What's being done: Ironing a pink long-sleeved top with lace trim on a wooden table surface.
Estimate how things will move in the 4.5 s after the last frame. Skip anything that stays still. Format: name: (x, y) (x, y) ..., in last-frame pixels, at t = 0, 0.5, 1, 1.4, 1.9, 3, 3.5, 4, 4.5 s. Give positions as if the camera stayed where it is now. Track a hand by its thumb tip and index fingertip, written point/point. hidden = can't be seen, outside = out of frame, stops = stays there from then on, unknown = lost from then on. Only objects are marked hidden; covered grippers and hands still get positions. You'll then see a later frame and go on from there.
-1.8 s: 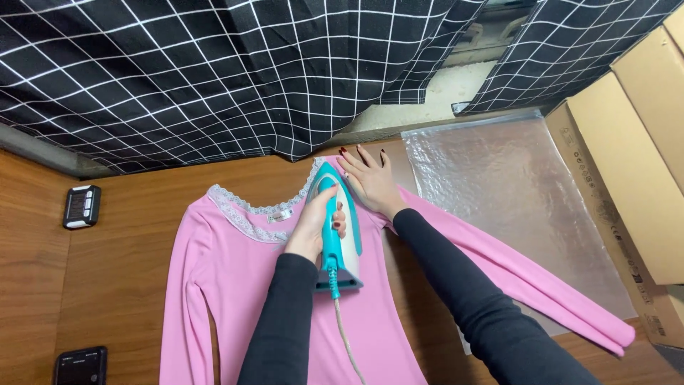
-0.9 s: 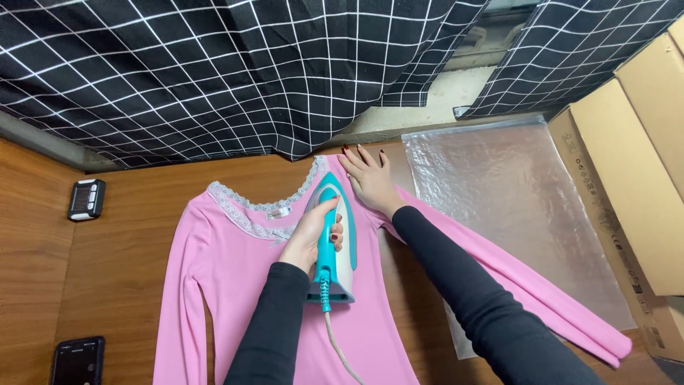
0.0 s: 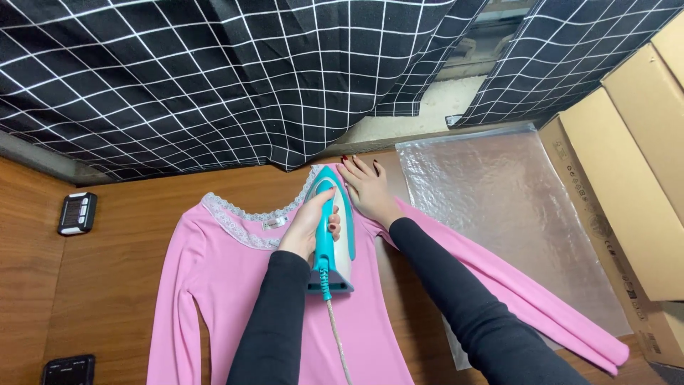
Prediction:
teal and white steam iron: (328, 230) (324, 241) (326, 235) (329, 229) (341, 282) (328, 328) (336, 267) (332, 244) (335, 248)
left hand: (338, 187)/(336, 208) (334, 201)/(335, 225) (334, 195)/(336, 218) (334, 189)/(337, 210) (352, 246)/(353, 272) (337, 288)/(334, 321) (346, 227)/(348, 253) (339, 204)/(340, 226) (344, 207)/(344, 229)
right hand: (346, 184)/(337, 167) (346, 184)/(337, 168) (348, 184)/(338, 169) (348, 183)/(339, 169) (347, 184)/(338, 170) (353, 203)/(348, 183) (362, 205)/(353, 185) stops

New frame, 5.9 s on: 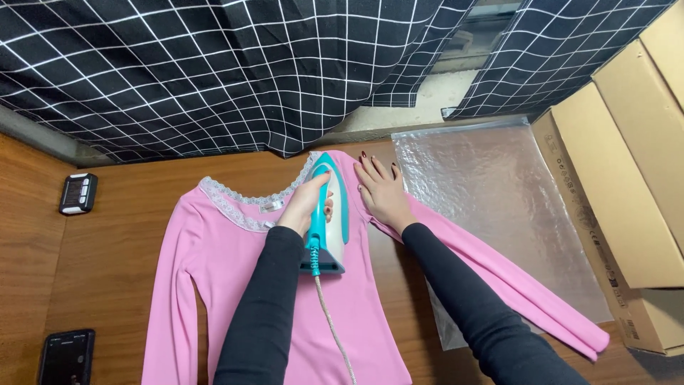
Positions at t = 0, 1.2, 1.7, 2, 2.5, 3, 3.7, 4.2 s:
left hand: (331, 166)/(330, 187) (331, 171)/(331, 192) (338, 173)/(338, 194) (316, 169)/(318, 189) (330, 171)/(331, 191) (339, 175)/(337, 194) (328, 171)/(329, 190) (337, 175)/(337, 195)

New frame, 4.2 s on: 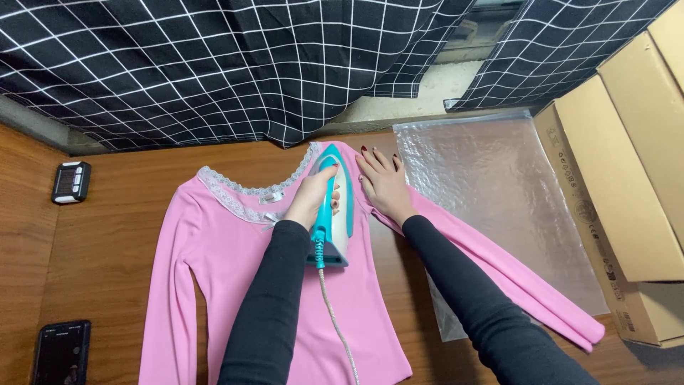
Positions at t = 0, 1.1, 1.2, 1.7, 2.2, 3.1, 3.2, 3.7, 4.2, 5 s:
teal and white steam iron: (329, 205) (347, 269) (349, 287) (360, 269) (359, 297) (352, 288) (353, 288) (340, 293) (323, 325) (328, 262)
left hand: (339, 167)/(339, 187) (357, 232)/(358, 253) (362, 253)/(363, 276) (374, 235)/(377, 258) (379, 267)/(376, 291) (367, 253)/(368, 279) (337, 251)/(340, 268) (286, 255)/(274, 229) (272, 273)/(262, 243) (282, 256)/(270, 225)
right hand: (361, 177)/(357, 159) (363, 178)/(357, 159) (362, 179)/(358, 160) (344, 173)/(339, 153) (344, 173)/(338, 153) (363, 194)/(361, 192) (362, 224)/(364, 239) (331, 266)/(333, 273) (318, 290)/(321, 307) (322, 220)/(327, 238)

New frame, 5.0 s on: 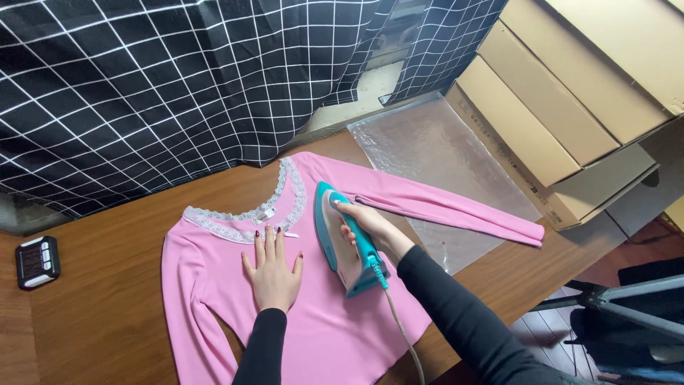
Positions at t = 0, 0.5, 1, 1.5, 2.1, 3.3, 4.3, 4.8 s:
teal and white steam iron: (349, 238) (346, 226) (363, 245) (349, 233) (328, 202) (335, 214) (339, 217) (357, 248)
right hand: (334, 206)/(341, 221) (329, 192)/(336, 206) (348, 217)/(356, 229) (331, 204)/(340, 217) (310, 168)/(318, 182) (319, 184)/(327, 194) (321, 187)/(331, 198) (341, 224)/(351, 235)

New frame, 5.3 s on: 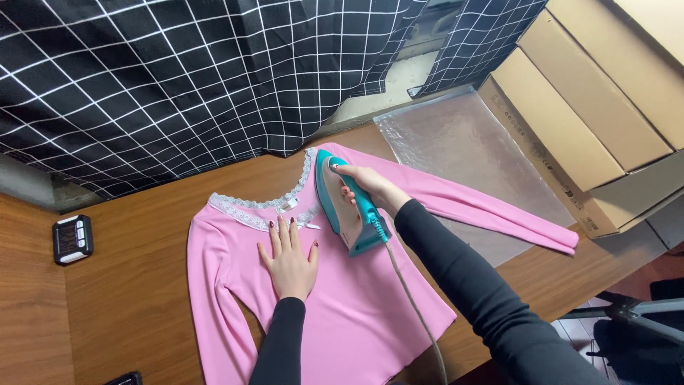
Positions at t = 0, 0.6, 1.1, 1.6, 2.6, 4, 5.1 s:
teal and white steam iron: (349, 202) (345, 207) (358, 227) (338, 195) (366, 228) (387, 232) (402, 262)
left hand: (314, 244)/(293, 223) (314, 245)/(293, 223) (315, 244)/(293, 224) (314, 245)/(293, 223) (315, 245)/(294, 224) (329, 212)/(316, 192) (329, 213)/(318, 193)
right hand: (334, 170)/(342, 183) (328, 176)/(336, 189) (343, 203)/(352, 217) (322, 162)/(329, 176) (352, 199)/(362, 212) (377, 205)/(382, 221) (392, 243)/(394, 252)

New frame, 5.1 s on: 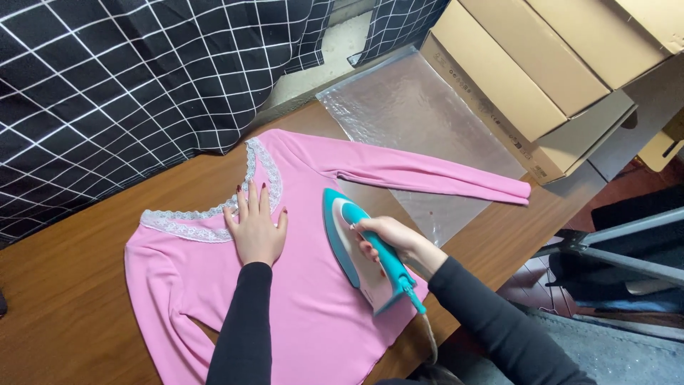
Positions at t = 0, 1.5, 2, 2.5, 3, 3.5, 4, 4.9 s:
teal and white steam iron: (367, 249) (350, 246) (312, 212) (307, 212) (335, 247) (320, 227) (344, 241) (349, 224)
left hand: (283, 209)/(266, 189) (266, 221)/(249, 200) (254, 227)/(237, 208) (255, 228)/(237, 208) (253, 228)/(237, 208) (255, 228)/(237, 208) (270, 212)/(251, 190) (281, 202)/(271, 182)
right hand: (353, 232)/(358, 241) (333, 234)/(343, 240) (288, 191)/(298, 199) (283, 190)/(294, 198) (317, 232)/(332, 243) (299, 205)/(312, 216) (326, 223)/(338, 234) (327, 200)/(335, 211)

